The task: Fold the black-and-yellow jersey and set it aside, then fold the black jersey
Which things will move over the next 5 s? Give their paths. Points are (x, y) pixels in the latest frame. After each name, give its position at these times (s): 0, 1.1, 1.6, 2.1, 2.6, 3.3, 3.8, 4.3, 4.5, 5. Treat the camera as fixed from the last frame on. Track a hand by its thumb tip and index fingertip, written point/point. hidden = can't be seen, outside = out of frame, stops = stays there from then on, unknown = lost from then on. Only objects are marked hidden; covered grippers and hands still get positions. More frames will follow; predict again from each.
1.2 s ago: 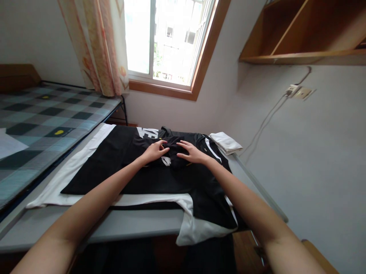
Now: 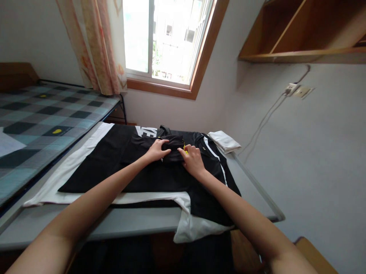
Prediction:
black-and-yellow jersey: (169, 151) (161, 148) (161, 149) (160, 151) (158, 150) (158, 151) (183, 150) (179, 153) stops
left hand: (170, 150)/(169, 142) (157, 145)/(153, 138) (160, 151)/(162, 143) (169, 152)/(169, 142) (166, 164)/(173, 158) (170, 157)/(170, 144) (158, 135)/(156, 137) (168, 143)/(164, 142) (171, 148)/(168, 144) (169, 148)/(167, 143)
right hand: (183, 158)/(178, 149) (164, 164)/(159, 155) (166, 156)/(168, 145) (181, 142)/(183, 138) (172, 144)/(177, 137) (176, 145)/(178, 147) (201, 141)/(203, 138) (183, 144)/(185, 142) (185, 147)/(189, 143) (172, 172)/(167, 154)

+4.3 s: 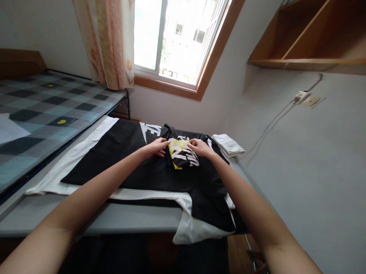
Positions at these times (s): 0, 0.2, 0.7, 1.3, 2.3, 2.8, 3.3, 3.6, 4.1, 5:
black-and-yellow jersey: (182, 153) (182, 153) (181, 152) (180, 150) (231, 123) (233, 133) (233, 142) stops
left hand: (172, 142)/(168, 141) (175, 148)/(171, 143) (173, 147)/(170, 142) (176, 149)/(173, 140) (169, 149)/(170, 149) (170, 150)/(171, 151) (169, 150)/(170, 150) (170, 151)/(171, 145) stops
right hand: (186, 145)/(188, 142) (189, 147)/(193, 143) (174, 172)/(170, 153) (174, 165)/(173, 162) (241, 122)/(240, 119) unknown

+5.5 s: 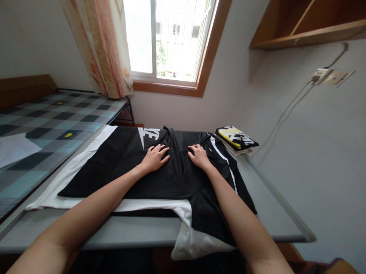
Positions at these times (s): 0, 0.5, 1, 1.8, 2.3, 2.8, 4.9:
left hand: (169, 157)/(169, 149) (169, 156)/(169, 149) (169, 157)/(169, 149) (169, 156)/(169, 149) (169, 157)/(169, 149) (137, 138)/(134, 132) unknown
right hand: (189, 152)/(188, 148) (188, 152)/(188, 147) (189, 152)/(188, 147) (189, 152)/(188, 147) (191, 146)/(194, 138) (189, 150)/(192, 144) (191, 151)/(193, 146)

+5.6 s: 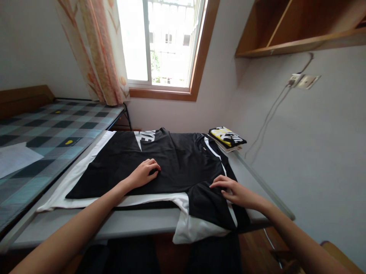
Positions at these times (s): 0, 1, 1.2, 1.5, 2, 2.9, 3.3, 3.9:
black Nike jersey: (160, 166) (159, 160) (159, 159) (158, 160) (156, 155) stops
white T-shirt: (174, 198) (174, 198) (174, 198) (178, 192) (177, 184) (175, 177) stops
left hand: (159, 172)/(161, 173) (155, 184)/(160, 168) (116, 193)/(127, 170) (110, 188)/(117, 168) (114, 175)/(119, 160) (139, 153)/(137, 150) (138, 156)/(137, 151) (138, 157)/(137, 151)
right hand: (221, 193)/(210, 190) (200, 166)/(196, 160) (208, 180)/(200, 164) (200, 176)/(198, 164) (196, 166)/(196, 158) (198, 151)/(198, 154) (196, 151)/(198, 152) (201, 149)/(200, 145)

